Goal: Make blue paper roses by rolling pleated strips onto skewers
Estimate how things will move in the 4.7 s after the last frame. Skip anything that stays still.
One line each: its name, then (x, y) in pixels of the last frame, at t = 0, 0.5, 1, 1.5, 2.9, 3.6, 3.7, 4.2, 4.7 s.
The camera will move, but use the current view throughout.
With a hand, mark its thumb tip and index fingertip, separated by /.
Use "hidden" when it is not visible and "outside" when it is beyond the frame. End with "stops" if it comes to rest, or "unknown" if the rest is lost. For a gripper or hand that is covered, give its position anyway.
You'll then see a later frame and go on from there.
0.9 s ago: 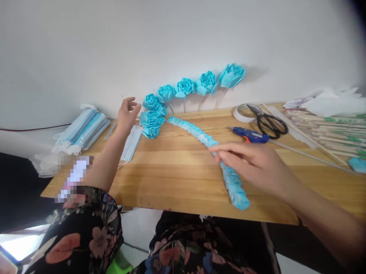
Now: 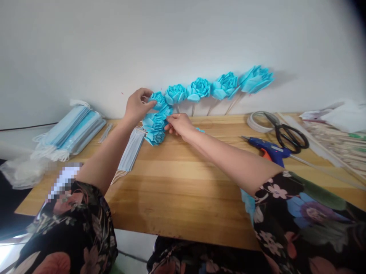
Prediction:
blue paper rose on a skewer: (153, 123) (153, 123) (153, 123) (147, 122) (181, 184) stops
left hand: (154, 103)/(153, 96) (154, 104)/(152, 93) (145, 118)/(140, 108) (143, 131)/(141, 119) (178, 197)/(176, 177) (166, 209)/(172, 190) (182, 226)/(193, 215) outside outside
right hand: (166, 118)/(164, 121) (164, 119)/(160, 120) (164, 118)/(160, 119) (157, 119)/(152, 119) outside outside outside/(348, 224) (364, 248)/(335, 232) (324, 161)/(305, 154)

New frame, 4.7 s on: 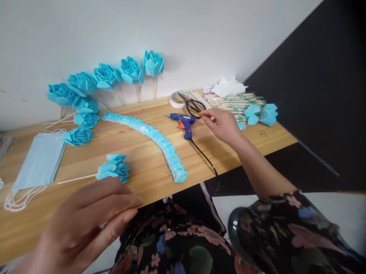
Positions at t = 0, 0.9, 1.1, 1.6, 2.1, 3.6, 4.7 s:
black scissors: (193, 106) (223, 85) (223, 85) (218, 87) (184, 113) (174, 136) (222, 140)
thin white tape roll: (179, 97) (182, 97) (183, 95) (171, 86) (165, 88) (147, 101) (186, 97)
wider white tape roll: (179, 101) (183, 101) (184, 98) (181, 111) (176, 113) (187, 106) (187, 106)
left hand: (128, 208)/(145, 207) (182, 105)/(183, 106) (179, 99)/(182, 101) (170, 93)/(170, 94) (161, 90)/(160, 94) (141, 120)/(144, 122) (183, 104)/(185, 106)
right hand: (204, 117)/(197, 116) (227, 73)/(213, 79) (228, 72)/(213, 78) (222, 76)/(206, 81) (185, 118)/(176, 108) (164, 136)/(154, 142) (222, 136)/(198, 137)

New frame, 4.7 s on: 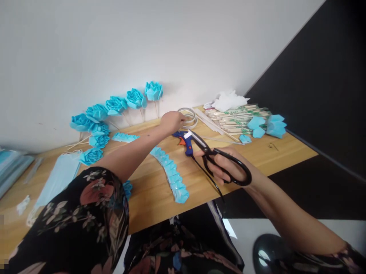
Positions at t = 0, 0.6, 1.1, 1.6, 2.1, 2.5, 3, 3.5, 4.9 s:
black scissors: (216, 159) (210, 163) (228, 160) (218, 161) stops
small piece of white tape: (188, 135) (185, 137) (158, 166) (141, 170) (130, 166) (116, 174) (114, 175) (115, 176) (119, 173)
left hand: (183, 122)/(186, 123) (186, 141)/(181, 145) (159, 171)/(157, 173) (140, 174)/(141, 178) (109, 172)/(116, 168) (114, 176)/(117, 178) (112, 175)/(115, 180) (113, 177)/(117, 179) (116, 174)/(118, 176)
right hand: (213, 156)/(193, 156) (200, 159)/(187, 159) (231, 163)/(222, 151) (146, 169)/(143, 173) (134, 166)/(132, 168) (117, 175)/(118, 176) (115, 175)/(115, 176) (118, 174)/(115, 177) (120, 172)/(117, 163)

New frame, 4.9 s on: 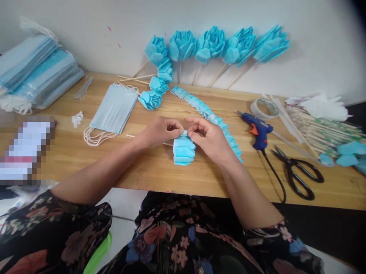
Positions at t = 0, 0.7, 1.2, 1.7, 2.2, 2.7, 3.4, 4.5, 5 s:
long pleated blue strip: (217, 121) (217, 121) (217, 121) (217, 121) (236, 154) (264, 171) (247, 167) (211, 114) (211, 114)
small piece of white tape: (185, 133) (186, 132) (205, 136) (229, 140) (257, 146) (283, 114) outside (239, 152) hidden
left hand: (184, 133)/(182, 136) (184, 132)/(180, 135) (185, 133)/(181, 135) (184, 133)/(182, 135) (184, 132)/(178, 134) (179, 115)/(182, 105) (240, 153)/(241, 156) (229, 42)/(230, 39) (26, 165)/(33, 154)
right hand: (188, 133)/(184, 122) (198, 126)/(195, 128) (186, 132)/(188, 139) (189, 133)/(187, 138) (268, 151)/(265, 152) (293, 117)/(288, 125) outside (248, 152)/(245, 158) (105, 123)/(103, 128)

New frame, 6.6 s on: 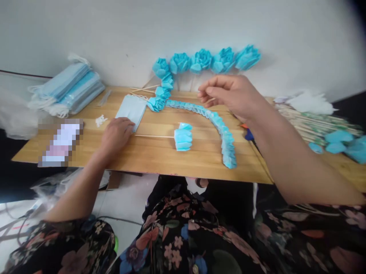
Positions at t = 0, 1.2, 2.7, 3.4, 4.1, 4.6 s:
blue paper rose on a skewer: (183, 137) (185, 137) (192, 136) stops
left hand: (132, 126)/(136, 127) (179, 134)/(176, 134) (185, 134)/(187, 131) stops
right hand: (205, 90)/(200, 92) (190, 126)/(188, 129) (196, 126)/(194, 128) (196, 126)/(191, 130) (196, 126)/(190, 131) (196, 126)/(189, 132)

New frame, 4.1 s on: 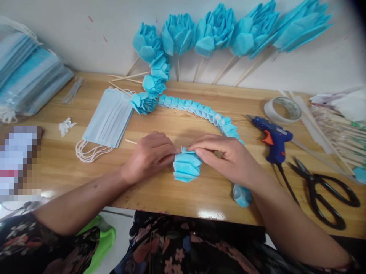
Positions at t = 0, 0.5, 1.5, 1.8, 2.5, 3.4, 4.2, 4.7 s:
blue paper rose on a skewer: (187, 165) (187, 167) (182, 168) (183, 169) (173, 152) (197, 117) (204, 146) (203, 151)
left hand: (180, 155)/(180, 155) (180, 155)/(183, 153) (180, 156)/(180, 155) (181, 157)/(180, 157) (170, 145)/(163, 139) (216, 113)/(193, 116) (195, 127)/(206, 128) (206, 137)/(211, 134)
right hand: (195, 149)/(186, 155) (195, 150)/(185, 156) (193, 155)/(188, 155) (194, 155)/(190, 158) (205, 151)/(192, 123) (241, 128)/(221, 106) (222, 133)/(211, 126) (219, 136)/(212, 136)

